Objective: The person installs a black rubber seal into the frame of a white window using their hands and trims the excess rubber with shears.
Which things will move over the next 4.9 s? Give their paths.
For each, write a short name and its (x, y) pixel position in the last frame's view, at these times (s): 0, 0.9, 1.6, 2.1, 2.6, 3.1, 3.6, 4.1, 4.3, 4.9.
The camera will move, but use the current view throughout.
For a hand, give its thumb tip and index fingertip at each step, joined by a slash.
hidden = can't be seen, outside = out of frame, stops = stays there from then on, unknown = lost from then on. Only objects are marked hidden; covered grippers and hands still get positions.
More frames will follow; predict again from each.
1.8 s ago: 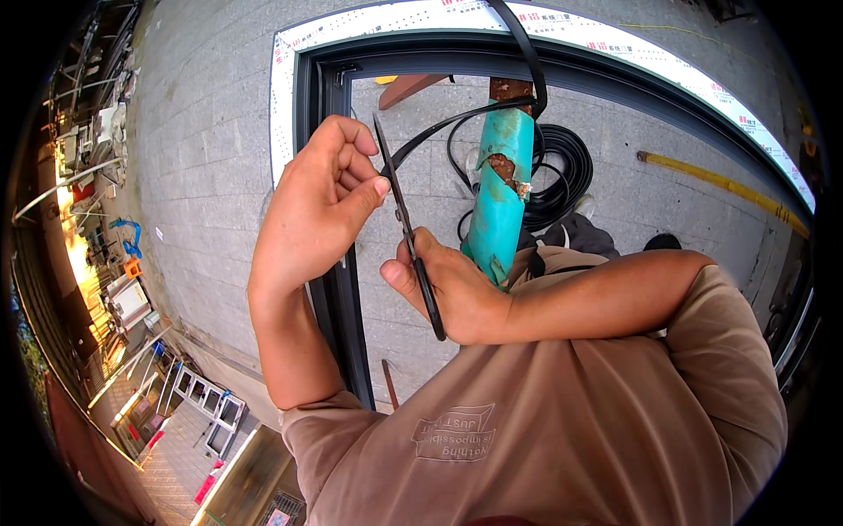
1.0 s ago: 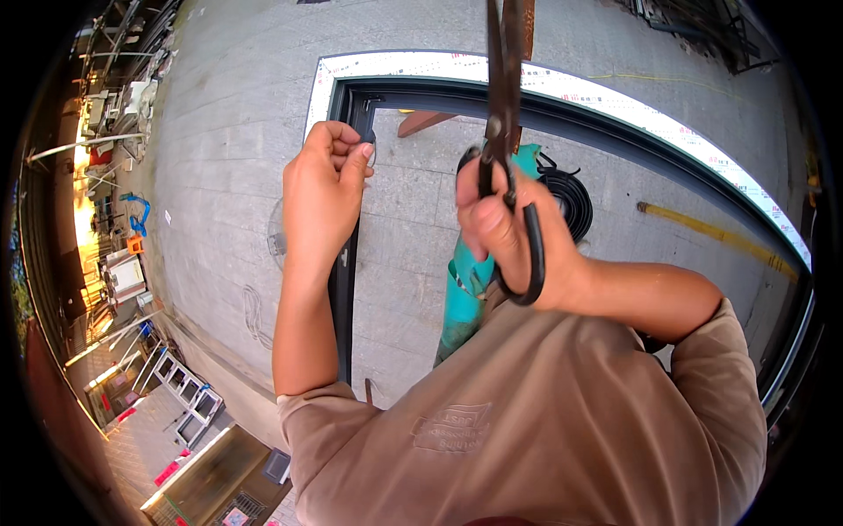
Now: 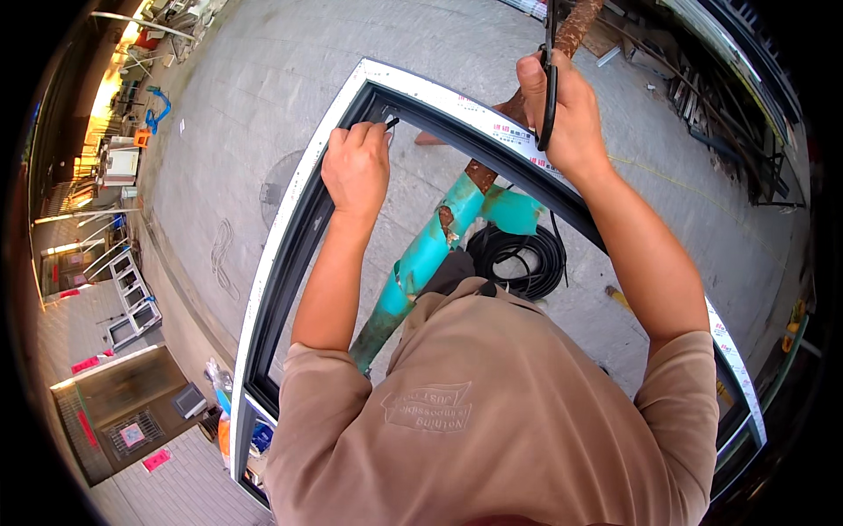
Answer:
black-handled metal shears: (549, 55) (561, 51) (562, 46) (565, 45) (565, 43) (539, 64) (408, 165) (395, 159) stops
black rubber seal strip: (390, 125) (381, 122) (383, 117) (383, 115) (387, 121) (371, 141) (367, 122) stops
left hand: (383, 136)/(381, 128) (372, 140)/(375, 127) (377, 143)/(383, 123) (383, 141)/(384, 122) (377, 140)/(378, 120) (377, 145)/(374, 134) (359, 134)/(365, 131) (359, 127)/(362, 129) stops
right hand: (514, 58)/(529, 84) (530, 51)/(537, 87) (535, 51)/(538, 86) (542, 49)/(540, 87) (540, 52)/(540, 86) (508, 103)/(522, 121) (388, 190)/(427, 193) (376, 179)/(405, 189) (377, 182)/(410, 188) (378, 185)/(415, 190)

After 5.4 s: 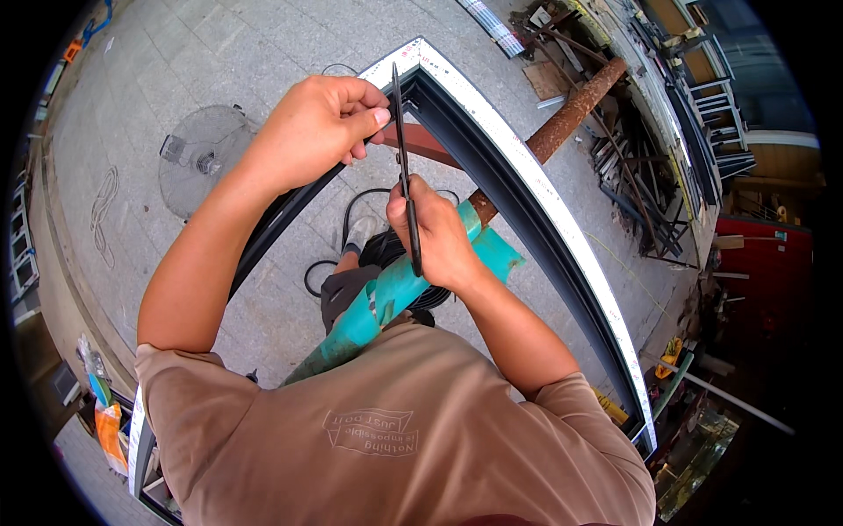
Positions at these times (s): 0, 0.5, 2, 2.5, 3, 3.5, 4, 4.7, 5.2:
black-handled metal shears: (404, 171) (404, 173) (414, 163) (428, 164) (468, 201) (454, 226) stops
black rubber seal strip: (390, 113) (389, 113) (390, 103) (387, 108) (409, 159) (414, 167) stops
left hand: (386, 115)/(383, 120) (387, 113)/(383, 122) (377, 104)/(382, 117) (383, 121)/(385, 114) (395, 165)/(392, 153) (397, 169)/(390, 161) stops
right hand: (379, 198)/(406, 210) (380, 199)/(407, 208) (382, 194)/(406, 202) (398, 191)/(418, 201) (465, 234)/(478, 252) (444, 255)/(458, 266) (440, 261)/(462, 267) (435, 267)/(464, 269) (437, 267)/(467, 267)

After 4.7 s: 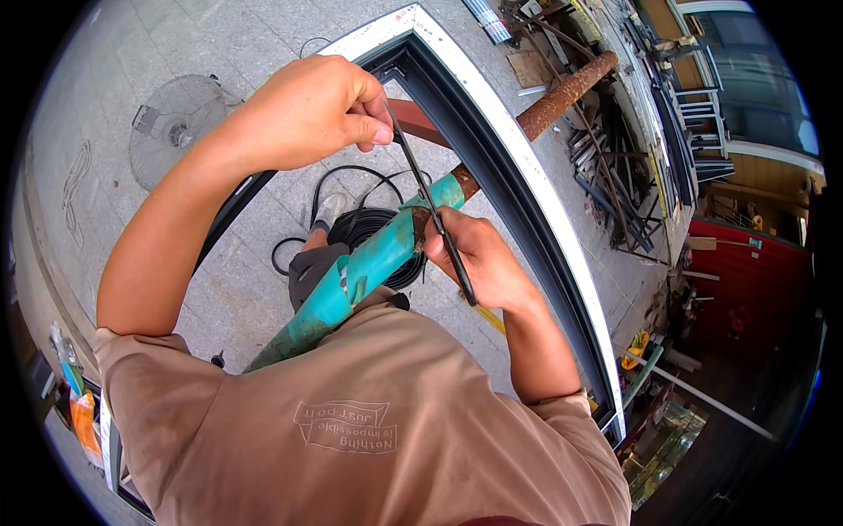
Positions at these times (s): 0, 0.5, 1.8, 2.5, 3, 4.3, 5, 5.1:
black-handled metal shears: (429, 204) (429, 199) (522, 63) (492, 33) (493, 32) (480, 30) stops
black rubber seal strip: (395, 135) (396, 134) (392, 88) (372, 74) stops
left hand: (379, 136)/(370, 129) (377, 135)/(368, 128) (380, 101)/(384, 93) (356, 91)/(361, 85) (354, 90)/(365, 83) stops
right hand: (413, 243)/(440, 247) (414, 244)/(443, 245) (497, 58)/(504, 83) (471, 66)/(493, 74) (471, 67)/(493, 77) (463, 68)/(484, 75) stops

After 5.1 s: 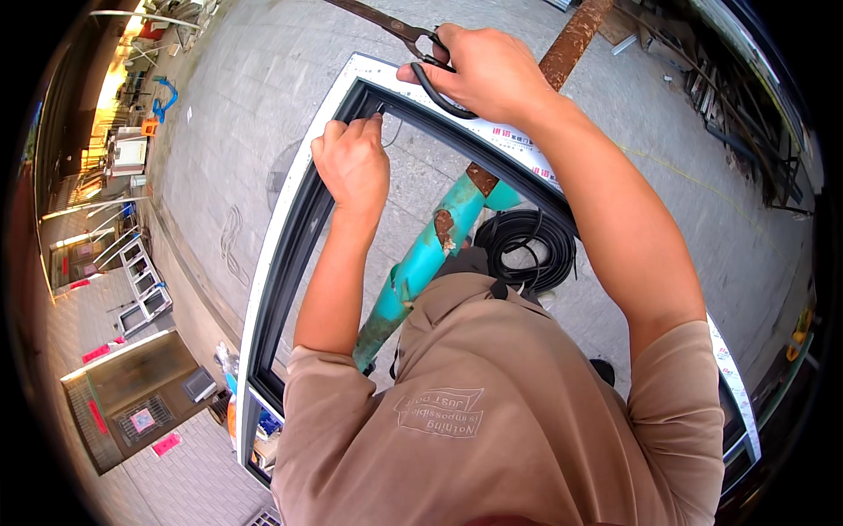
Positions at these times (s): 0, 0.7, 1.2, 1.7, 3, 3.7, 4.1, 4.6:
black-handled metal shears: (408, 36) (425, 35) (419, 33) (425, 31) (419, 34) (424, 32) stops
black rubber seal strip: (375, 112) (370, 120) (367, 124) (362, 132) (347, 157) (347, 158) (343, 165) (325, 200)
left hand: (370, 132)/(378, 118) (369, 145)/(372, 127) (366, 155)/(367, 131) (364, 168)/(363, 142) (351, 192)/(349, 161) (351, 198)/(349, 169) (346, 206)/(347, 173) (333, 233)/(326, 208)

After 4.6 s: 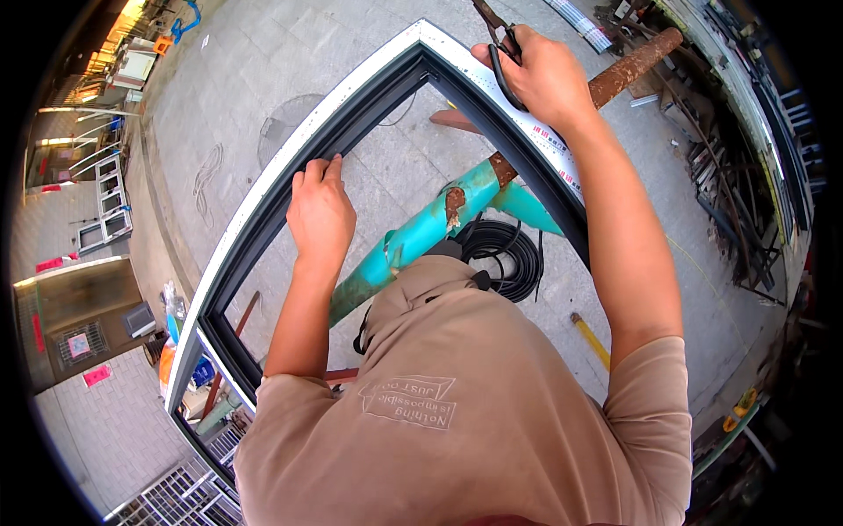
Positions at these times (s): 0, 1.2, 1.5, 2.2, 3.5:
black-handled metal shears: (495, 29) (679, 275) (667, 294) (690, 250) (676, 226)
black rubber seal strip: (335, 151) (286, 188) stops
left hand: (335, 185)/(336, 159) (383, 225)/(382, 206) (372, 216)/(373, 201) (373, 220)/(372, 214) (380, 211)/(364, 215)
right hand: (470, 52)/(514, 58) (674, 209)/(682, 234) (673, 248)/(681, 277) (660, 246)/(686, 257) (653, 238)/(676, 250)

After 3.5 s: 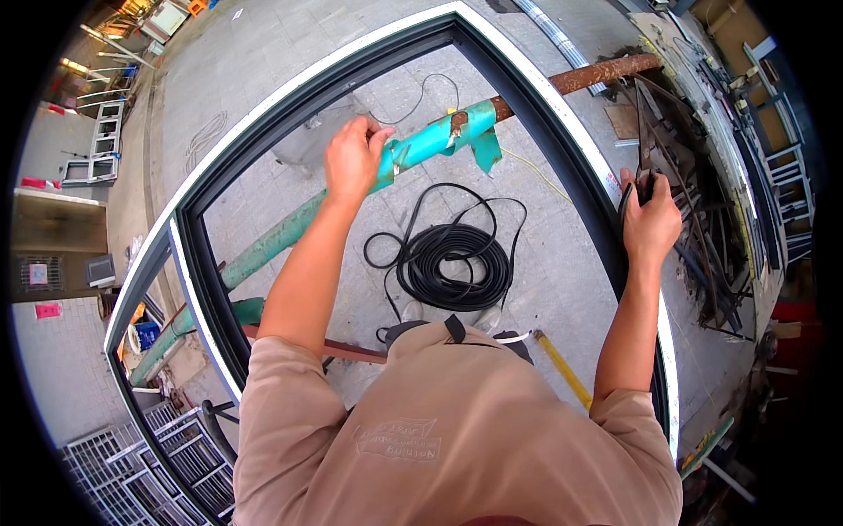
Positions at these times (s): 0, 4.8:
black-handled metal shears: (643, 164) (510, 267)
coil of black rubber seal: (454, 267) (432, 274)
left hand: (389, 131)/(373, 134) (357, 101)/(365, 113)
right hand: (624, 172)/(646, 190) (497, 286)/(502, 286)

